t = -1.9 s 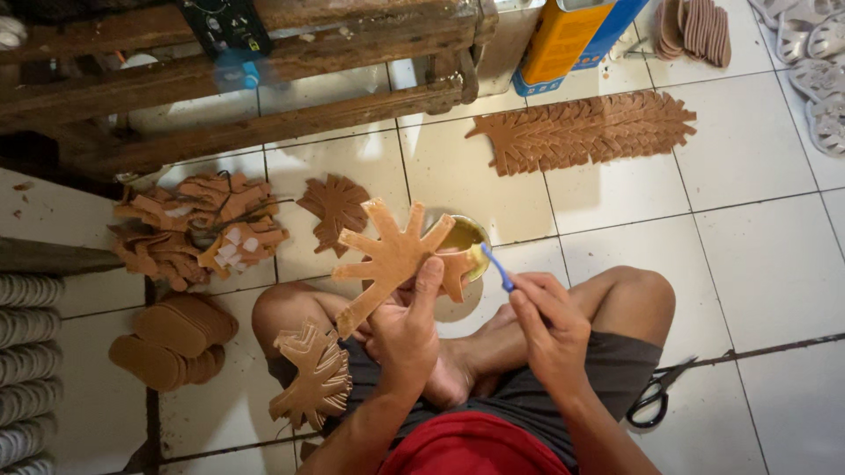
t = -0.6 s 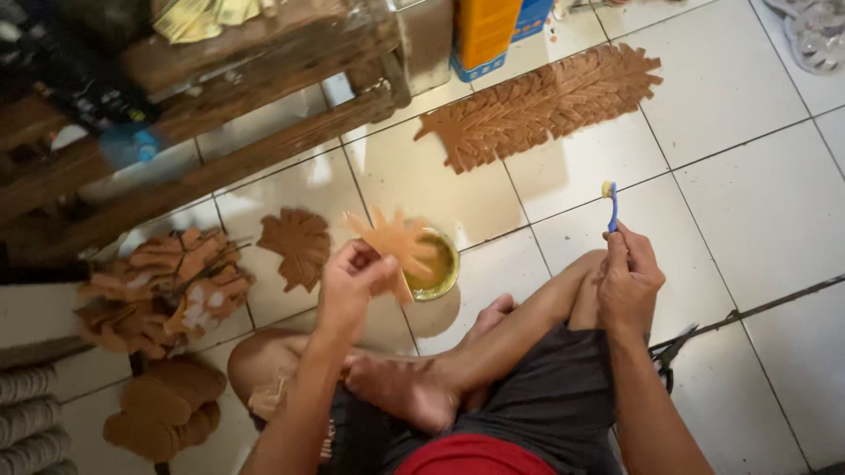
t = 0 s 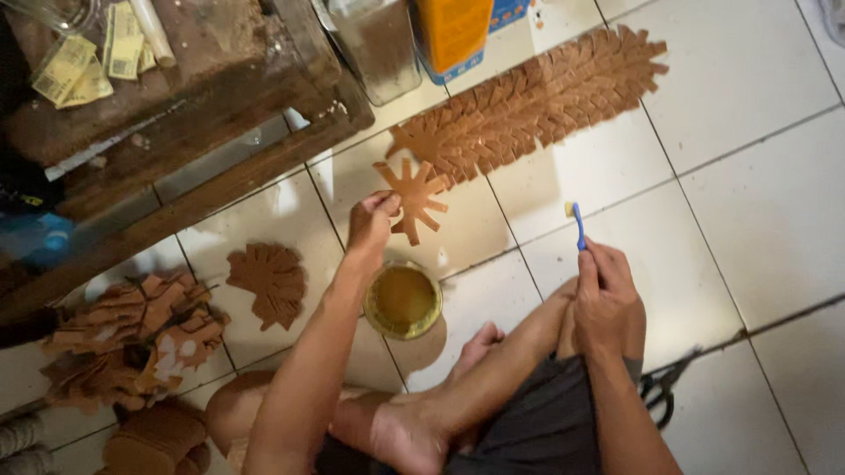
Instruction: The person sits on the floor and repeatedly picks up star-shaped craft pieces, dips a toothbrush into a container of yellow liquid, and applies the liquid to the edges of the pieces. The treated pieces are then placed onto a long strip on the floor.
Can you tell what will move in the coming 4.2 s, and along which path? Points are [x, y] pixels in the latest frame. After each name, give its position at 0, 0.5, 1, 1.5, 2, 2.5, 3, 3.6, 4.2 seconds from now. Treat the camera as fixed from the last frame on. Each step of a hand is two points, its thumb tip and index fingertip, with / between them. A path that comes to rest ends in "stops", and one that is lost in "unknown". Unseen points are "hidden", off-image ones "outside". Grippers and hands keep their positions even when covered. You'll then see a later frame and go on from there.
blue toothbrush: [580, 232] [574, 233] [567, 236] [563, 234] [580, 236] [433, 35] outside [403, 212] [505, 251]
brown star-shaped craft piece: [412, 195] [416, 161] [417, 161] [417, 158] [411, 143] stops
left hand: [394, 199]/[402, 197] [406, 160]/[413, 164] [405, 162]/[411, 169] [406, 160]/[411, 169] [364, 207]/[358, 195] [250, 368]/[252, 353] [266, 380]/[267, 365] [196, 474]/[190, 454] [311, 449]/[274, 447]
right hand: [586, 254]/[586, 240] [579, 257]/[581, 241] [574, 259]/[576, 243] [570, 258]/[570, 240] [569, 250]/[576, 231] [421, 37]/[402, 21] [380, 5]/outside [394, 249]/[387, 225] [483, 264]/[481, 252]

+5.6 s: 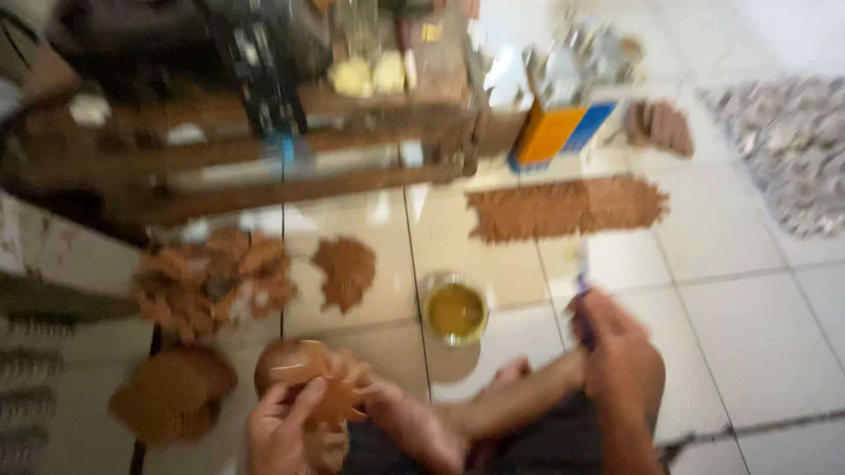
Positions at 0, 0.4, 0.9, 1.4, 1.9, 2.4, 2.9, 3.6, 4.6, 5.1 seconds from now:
blue toothbrush: [582, 290] [557, 291] [526, 302] [495, 304] [497, 307] [502, 294] [514, 325] [505, 315] [600, 307] [497, 319]
brown star-shaped craft piece: [327, 383] [449, 328] [435, 333] [439, 363] [440, 372] [444, 373] [437, 355] [435, 373] [421, 335] [418, 346]
left hand: [314, 382]/[317, 372] [441, 310]/[446, 295] [432, 312]/[440, 290] [440, 338]/[451, 314] [443, 348]/[452, 322] [439, 348]/[446, 322] [437, 360]/[446, 334] [434, 369]/[443, 342] [442, 350]/[450, 328] [446, 367]/[450, 334]
right hand: [595, 306]/[579, 310] [568, 318]/[555, 301] [543, 328]/[536, 306] [516, 335]/[501, 312] [523, 339]/[512, 316] [530, 322]/[524, 307] [534, 345]/[524, 322] [530, 338]/[519, 313] [612, 329]/[608, 314] [518, 340]/[510, 318]

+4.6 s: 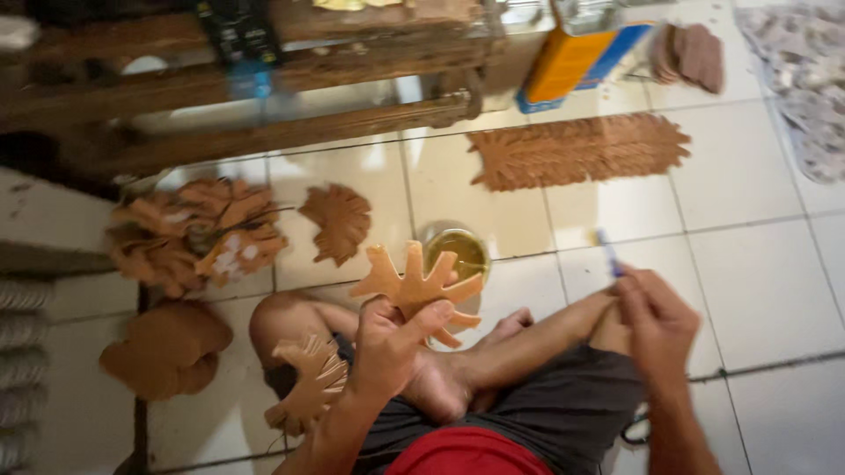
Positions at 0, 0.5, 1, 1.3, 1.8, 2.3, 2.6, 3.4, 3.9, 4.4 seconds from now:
blue toothbrush: [611, 259] [503, 276] [565, 253] [505, 287] [529, 288] [529, 290] [503, 288] [504, 283] [495, 275] [497, 289]
brown star-shaped craft piece: [419, 292] [417, 305] [399, 301] [410, 299] [409, 297] [405, 286] [407, 284] [419, 283] [401, 273] [404, 272]
left hand: [442, 309]/[451, 285] [446, 327]/[450, 292] [429, 307]/[434, 285] [441, 304]/[441, 270] [439, 301]/[437, 265] [431, 286]/[417, 252] [432, 284]/[428, 257] [441, 282]/[451, 277] [427, 268]/[449, 270] [427, 271]/[443, 269]
right hand: [623, 282]/[619, 266] [524, 297]/[516, 274] [573, 277]/[560, 269] [525, 312]/[518, 289] [543, 308]/[537, 283] [543, 315]/[539, 291] [518, 309]/[513, 284] [490, 306]/[493, 308] [508, 305]/[504, 281] [514, 312]/[511, 290]

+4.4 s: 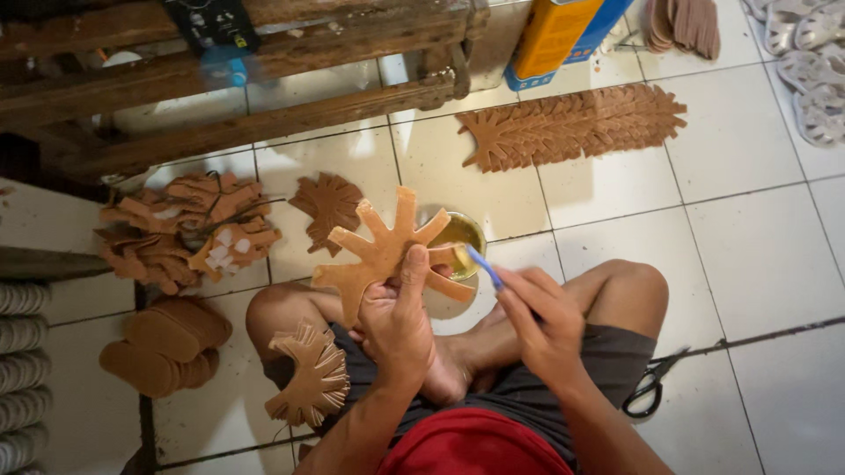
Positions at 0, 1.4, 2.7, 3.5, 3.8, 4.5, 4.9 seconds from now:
blue toothbrush: [487, 269] [491, 253] [610, 238] [610, 235] [610, 243] [583, 242] [484, 233]
brown star-shaped craft piece: [389, 256] [397, 240] [476, 142] stops
left hand: [414, 253]/[431, 251] [427, 252]/[443, 250] [451, 166]/[451, 162] [448, 175]/[448, 175] [379, 203]/[376, 193] [327, 230]/[322, 220] [316, 372]/[289, 354]
right hand: [505, 291]/[502, 269] [510, 279]/[503, 265] [609, 256]/[609, 245] [606, 252]/[610, 240] [596, 255]/[602, 246] [565, 254]/[565, 243] [496, 244]/[490, 234]

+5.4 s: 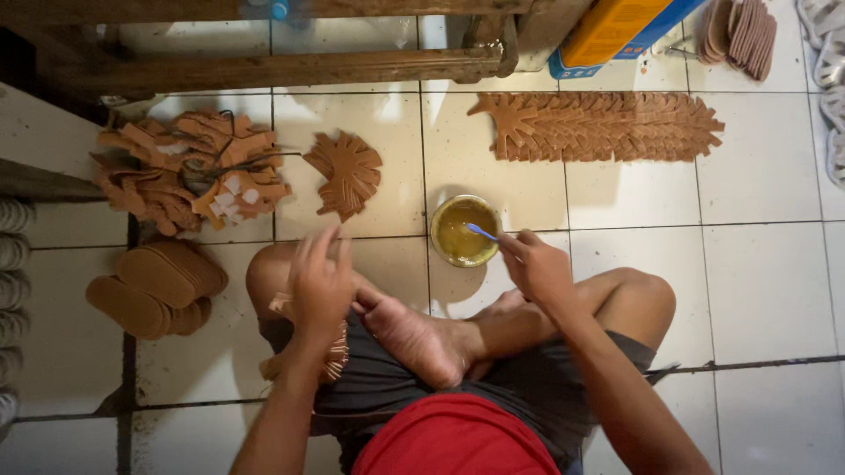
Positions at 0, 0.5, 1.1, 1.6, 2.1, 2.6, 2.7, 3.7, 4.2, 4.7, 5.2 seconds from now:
blue toothbrush: [486, 235] [718, 243] [540, 248] [521, 254] [523, 242] [538, 274] [519, 272] [524, 271] [583, 239] [522, 267] [522, 270]
brown star-shaped craft piece: [345, 172] [346, 165] [457, 254] [458, 321] [456, 330] [468, 307] [467, 317] [460, 306] [441, 283] [438, 293] [444, 300]
left hand: [345, 244]/[337, 231] [352, 173]/[344, 167] [437, 255]/[443, 237] [454, 299]/[472, 260] [452, 305]/[471, 268] [465, 299]/[479, 269] [467, 303]/[479, 269] [465, 306]/[477, 273] [446, 299]/[455, 263] [448, 299]/[462, 273] [451, 308]/[465, 283]
right hand: [505, 251]/[502, 241] [713, 277]/[711, 260] [555, 277]/[550, 252] [542, 284]/[536, 258] [550, 276]/[545, 250] [562, 299]/[558, 274] [546, 292]/[540, 267] [552, 294]/[546, 268] [593, 267]/[588, 246] [548, 294]/[544, 269] [554, 295]/[544, 271]

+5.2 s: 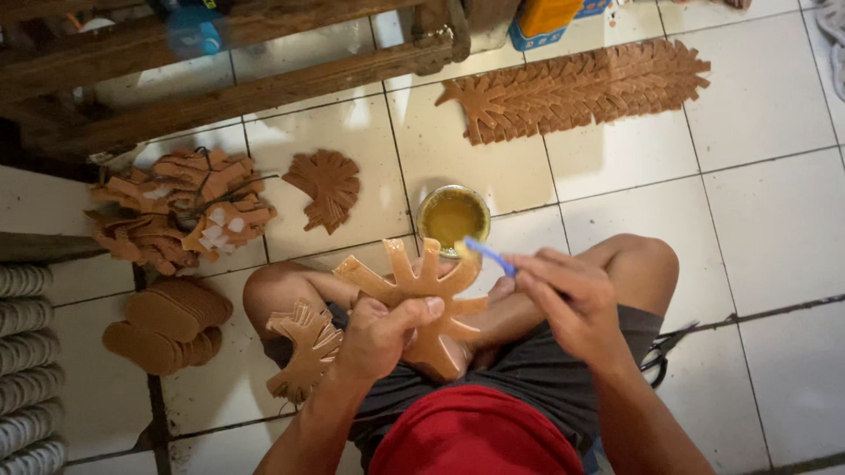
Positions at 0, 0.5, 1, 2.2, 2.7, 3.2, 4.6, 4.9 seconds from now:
blue toothbrush: [494, 256] [557, 234] [502, 255] [585, 211] [487, 243] [543, 212] [643, 230] [501, 247]
brown star-shaped craft piece: [421, 298] [391, 278] [404, 280] [362, 264] [387, 252] [381, 243] [383, 223] [399, 227]
left hand: [430, 305]/[444, 278] [399, 280]/[411, 247] [415, 277]/[426, 254] [378, 265]/[374, 248] [407, 252]/[402, 222] [395, 253]/[398, 239] [412, 239]/[405, 218] [427, 241]/[422, 222]
right hand: [531, 276]/[516, 253] [566, 264]/[555, 243] [521, 279]/[511, 256] [602, 233]/[602, 217] [505, 266]/[496, 241] [557, 240]/[549, 224] [629, 245]/[624, 232] [521, 274]/[515, 250]

